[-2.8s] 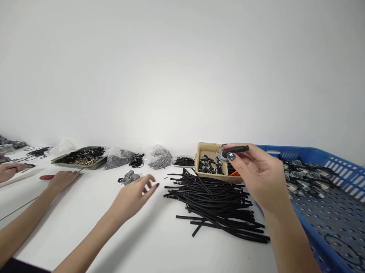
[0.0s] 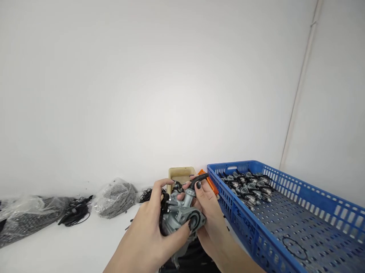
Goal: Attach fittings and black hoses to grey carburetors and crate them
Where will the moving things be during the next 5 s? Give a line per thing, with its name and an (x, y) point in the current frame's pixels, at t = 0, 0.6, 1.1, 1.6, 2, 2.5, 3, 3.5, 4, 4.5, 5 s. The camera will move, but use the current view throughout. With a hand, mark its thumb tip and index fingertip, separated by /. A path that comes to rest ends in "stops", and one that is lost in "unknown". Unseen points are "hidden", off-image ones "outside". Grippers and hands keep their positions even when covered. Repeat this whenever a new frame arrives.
grey carburetor: (180, 218) (181, 221) (180, 220) (180, 220) (180, 218) (181, 218) (180, 218) (180, 217) (180, 217) (181, 217) (187, 229)
left hand: (182, 217)/(176, 186) (183, 213)/(173, 187) (184, 212)/(174, 186) (182, 212)/(172, 187) (181, 210)/(171, 186) (181, 209)/(171, 186) (182, 208)/(171, 186) (181, 208)/(171, 185) (180, 209)/(171, 185) (183, 206)/(171, 186) (184, 213)/(174, 190)
right hand: (195, 181)/(190, 180) (197, 181)/(186, 180) (191, 186)/(182, 185) (190, 188)/(184, 181) (192, 186)/(186, 180) (192, 186)/(183, 182) (193, 185)/(182, 183) (192, 184)/(180, 182) (190, 187)/(183, 188) (189, 186)/(181, 186) (199, 182)/(191, 185)

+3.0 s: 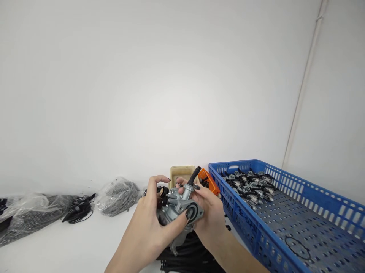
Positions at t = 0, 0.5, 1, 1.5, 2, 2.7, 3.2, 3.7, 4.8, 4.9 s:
grey carburetor: (180, 213) (179, 213) (179, 212) (180, 212) (182, 223) (181, 219) (179, 213) (186, 216) outside outside
left hand: (182, 206)/(172, 184) (182, 206)/(172, 183) (180, 206)/(171, 183) (183, 203)/(171, 183) (184, 210)/(174, 187) (182, 204)/(171, 185) (184, 200)/(169, 180) (186, 201)/(187, 181) unknown
right hand: (193, 183)/(183, 181) (192, 182)/(180, 180) (190, 185)/(184, 186) (190, 184)/(182, 184) (199, 179)/(192, 183) (194, 184)/(189, 183) (190, 188)/(184, 177) (191, 187)/(185, 175) (186, 219)/(183, 222) (181, 210)/(179, 213)

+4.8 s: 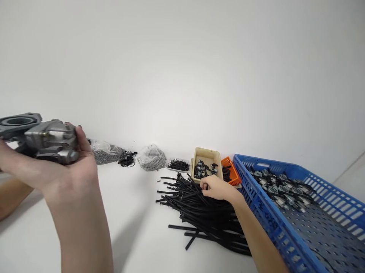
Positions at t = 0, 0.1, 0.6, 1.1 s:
grey carburetor: (43, 140) (55, 138) (127, 138) (171, 151)
metal cap fitting with black elbow: hidden hidden (99, 116) (159, 123)
black rubber hose: (201, 188) (201, 183) (291, 152) (242, 156)
left hand: outside/(80, 126) (5, 129)/(50, 119) (112, 121)/(123, 123) (167, 136)/(168, 136)
right hand: (205, 192)/(203, 193) (203, 183)/(201, 185) (235, 150)/(234, 147) (226, 158)/(223, 162)

